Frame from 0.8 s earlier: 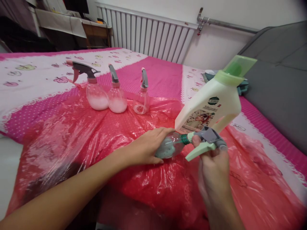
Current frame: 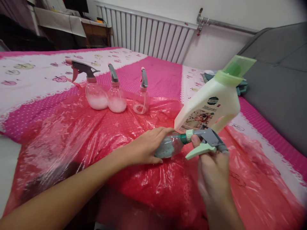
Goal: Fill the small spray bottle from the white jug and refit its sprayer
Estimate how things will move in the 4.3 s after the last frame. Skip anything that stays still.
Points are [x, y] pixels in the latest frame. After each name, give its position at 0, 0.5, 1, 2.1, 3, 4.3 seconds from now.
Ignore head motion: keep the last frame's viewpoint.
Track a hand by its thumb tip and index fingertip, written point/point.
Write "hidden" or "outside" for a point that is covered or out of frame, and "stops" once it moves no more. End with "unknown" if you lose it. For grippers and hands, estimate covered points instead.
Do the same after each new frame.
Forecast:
gray and green trigger sprayer head: [206, 139] [209, 139] [204, 140] [200, 142] [206, 140] [201, 140]

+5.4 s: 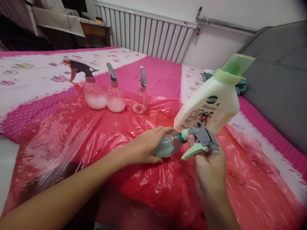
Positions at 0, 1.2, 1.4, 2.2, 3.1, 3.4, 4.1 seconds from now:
small green translucent spray bottle: [166, 145] [168, 146] [167, 145] [167, 145] [166, 146] [161, 143] [152, 137]
gray and green trigger sprayer head: [201, 138] [252, 144] [252, 142] [255, 145] [198, 137] [191, 136] [166, 117]
left hand: [162, 160]/[176, 132] [161, 161]/[176, 133] [161, 160]/[176, 133] [161, 160]/[177, 133] [160, 160]/[174, 131] [164, 159]/[169, 130] [155, 143]/[159, 130]
right hand: [189, 135]/[192, 132] [229, 134]/[231, 128] [228, 132]/[228, 127] [233, 133]/[231, 133] [185, 134]/[185, 131] [181, 132]/[181, 128] [163, 121]/[165, 114]

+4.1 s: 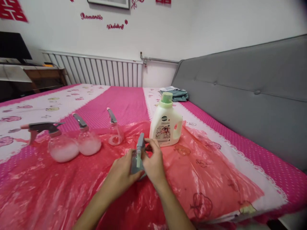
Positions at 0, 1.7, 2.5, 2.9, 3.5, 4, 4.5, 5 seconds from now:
small green translucent spray bottle: [136, 166] [145, 164] [140, 166] [144, 164] [141, 163] [142, 167] stops
gray and green trigger sprayer head: [141, 146] [128, 140] [148, 140] [156, 146] [152, 146] [167, 143] [159, 142] [153, 143]
left hand: [140, 170]/[140, 157] [135, 149]/[134, 150] [143, 155]/[142, 151] [151, 165]/[148, 151] [150, 165]/[148, 151] [143, 160]/[143, 153] [141, 156]/[143, 153] [143, 156]/[144, 148]
right hand: [139, 150]/[139, 144] [131, 144]/[133, 136] [146, 141]/[145, 137] [149, 151]/[150, 140] [148, 149]/[147, 141] [158, 141]/[160, 139] [153, 141]/[152, 139] [146, 144]/[145, 143]

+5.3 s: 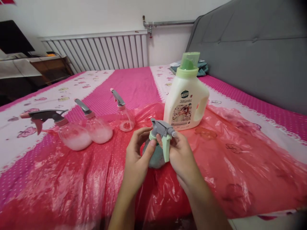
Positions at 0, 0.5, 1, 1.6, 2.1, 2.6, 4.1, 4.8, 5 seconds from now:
gray and green trigger sprayer head: [162, 132] [161, 131] [172, 125] [197, 123] [212, 122] [182, 121] [169, 125] [166, 129] [166, 129]
left hand: [156, 138]/[154, 131] [155, 138]/[156, 133] [162, 145]/[157, 132] [161, 146]/[157, 134] [160, 145]/[158, 134] [163, 147]/[160, 136] [159, 143]/[156, 150] [161, 143]/[155, 137] [161, 144]/[156, 137]
right hand: [154, 135]/[154, 128] [152, 136]/[152, 127] [164, 127]/[161, 124] [185, 121]/[183, 117] [200, 120]/[194, 113] [173, 122]/[170, 119] [162, 126]/[161, 128] [164, 129]/[163, 124] [163, 129]/[162, 126]

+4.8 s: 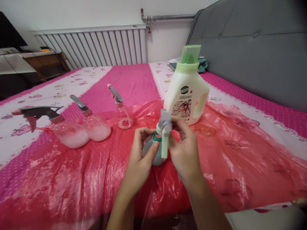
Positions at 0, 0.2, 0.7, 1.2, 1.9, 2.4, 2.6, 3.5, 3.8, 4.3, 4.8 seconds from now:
gray and green trigger sprayer head: [165, 126] [165, 125] [162, 125] [154, 124] [157, 125] [167, 120] [175, 120] [177, 121] [180, 120] [167, 122] [163, 121]
left hand: [159, 140]/[154, 134] [159, 140]/[154, 133] [161, 142]/[158, 132] [163, 142]/[159, 131] [163, 142]/[157, 130] [164, 142]/[159, 132] [163, 141]/[159, 132] [164, 141]/[160, 132] [162, 141]/[158, 129] [164, 144]/[160, 130] [165, 143]/[159, 129]
right hand: [163, 125]/[162, 120] [162, 125]/[161, 122] [159, 125]/[160, 123] [157, 127]/[160, 124] [157, 126]/[159, 122] [165, 121]/[167, 118] [171, 120]/[174, 115] [171, 119]/[169, 119] [174, 118]/[166, 119] [162, 124]/[159, 121] [161, 125]/[159, 121]

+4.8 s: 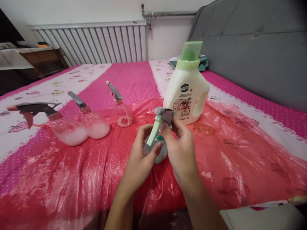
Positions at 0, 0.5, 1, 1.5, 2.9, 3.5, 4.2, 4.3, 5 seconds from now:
gray and green trigger sprayer head: [162, 119] [159, 118] [158, 122] [159, 125] [158, 123] [159, 121] [157, 123] stops
right hand: [160, 122]/[158, 119] [158, 123]/[156, 121] [156, 124]/[158, 123] [154, 126]/[158, 125] [154, 124]/[160, 124] [154, 123]/[159, 121] [153, 125]/[158, 122] stops

